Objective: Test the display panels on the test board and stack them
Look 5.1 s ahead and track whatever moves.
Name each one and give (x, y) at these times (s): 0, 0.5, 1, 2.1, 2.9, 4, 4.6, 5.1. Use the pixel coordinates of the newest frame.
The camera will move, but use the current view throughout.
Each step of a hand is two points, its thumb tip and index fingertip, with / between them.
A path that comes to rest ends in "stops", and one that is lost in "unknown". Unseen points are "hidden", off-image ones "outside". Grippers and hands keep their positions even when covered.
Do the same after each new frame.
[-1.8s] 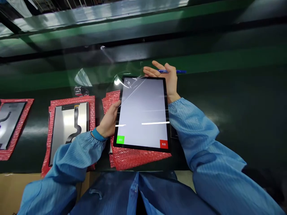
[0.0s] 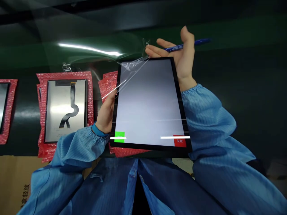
tablet display panel with black flex cable: (149, 105) (147, 106) (143, 104) (141, 101) (141, 103) (130, 112) (131, 113) (130, 115)
blue marker pen: (187, 45) (186, 44) (207, 34) (216, 112) (207, 120) (136, 68) (153, 63) (184, 110)
orange test board flex cable: hidden hidden hidden hidden hidden (150, 100) (156, 92) (162, 107)
left hand: (117, 89)/(119, 81) (117, 88)/(128, 86) (111, 87)/(117, 85) (111, 92)/(120, 90) (114, 93)/(121, 92) (154, 129)/(155, 123) (153, 126)/(154, 123) (151, 110)/(156, 100)
right hand: (183, 32)/(156, 41) (176, 28)/(157, 39) (200, 17)/(177, 32) (202, 100)/(197, 98) (187, 103)/(177, 99) (134, 69)/(129, 68) (145, 69)/(139, 53) (159, 111)/(165, 100)

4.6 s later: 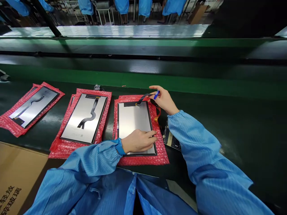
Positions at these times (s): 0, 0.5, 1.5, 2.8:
blue marker pen: (157, 95) (175, 128) (175, 129) hidden
orange test board flex cable: (157, 115) (161, 124) (163, 122) (152, 125)
left hand: (152, 141)/(153, 139) (153, 124)/(157, 119) (113, 132)/(113, 134) (63, 112)/(63, 106)
right hand: (151, 97)/(148, 88) (158, 126)/(163, 119) (159, 122)/(168, 123) unknown

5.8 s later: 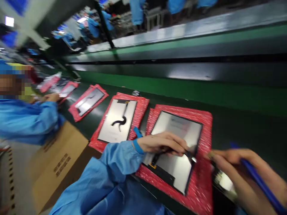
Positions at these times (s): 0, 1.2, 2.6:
tablet display panel with black flex cable: (173, 149) (176, 145) (185, 151)
blue marker pen: hidden (242, 187) (175, 199)
red bubble wrap sleeve: (178, 156) (178, 156) (181, 151)
orange test board flex cable: hidden (205, 159) (230, 158)
left hand: (190, 154)/(185, 155) (192, 152)/(192, 158) (164, 156)/(163, 152)

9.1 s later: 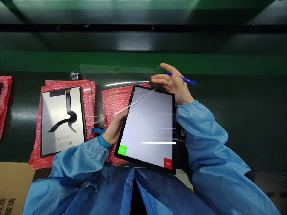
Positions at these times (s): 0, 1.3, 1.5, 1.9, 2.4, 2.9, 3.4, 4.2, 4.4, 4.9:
tablet display panel with black flex cable: (148, 128) (149, 123) (149, 123) (149, 122) (149, 122) (149, 118) (146, 117) (144, 117) stops
blue marker pen: (180, 78) (172, 83) (173, 82) (179, 79) (176, 80) (192, 75) (216, 94) (201, 127) (195, 125) (190, 126)
left hand: (129, 110)/(139, 110) (127, 107)/(133, 103) (128, 107)/(135, 104) (126, 106)/(135, 105) (128, 108)/(133, 102) (126, 109)/(133, 108) (125, 109)/(132, 109) (123, 110)/(127, 112) (123, 109)/(124, 112) (123, 109)/(126, 111)
right hand: (171, 72)/(160, 65) (162, 75)/(154, 73) (163, 74)/(154, 72) (169, 69)/(158, 68) (167, 72)/(158, 69) (182, 64)/(168, 62) (177, 85)/(175, 87) (190, 116)/(188, 114) (186, 116)/(183, 115) (184, 116)/(180, 116)

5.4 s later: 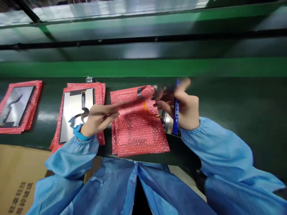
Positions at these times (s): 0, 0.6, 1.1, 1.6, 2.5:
tablet display panel with black flex cable: (132, 105) (136, 123) stops
blue marker pen: (177, 107) (157, 93) (162, 107) (170, 117) (168, 123)
orange test board flex cable: (145, 106) hidden hidden (158, 117) (155, 121)
left hand: (117, 111)/(122, 109) (133, 125)/(143, 121) (145, 124)/(155, 124) (150, 120)/(154, 120) (147, 123)/(146, 124)
right hand: (156, 103)/(155, 101) (148, 97)/(147, 84) (153, 108)/(150, 91) (154, 122)/(163, 114) (150, 122)/(162, 119)

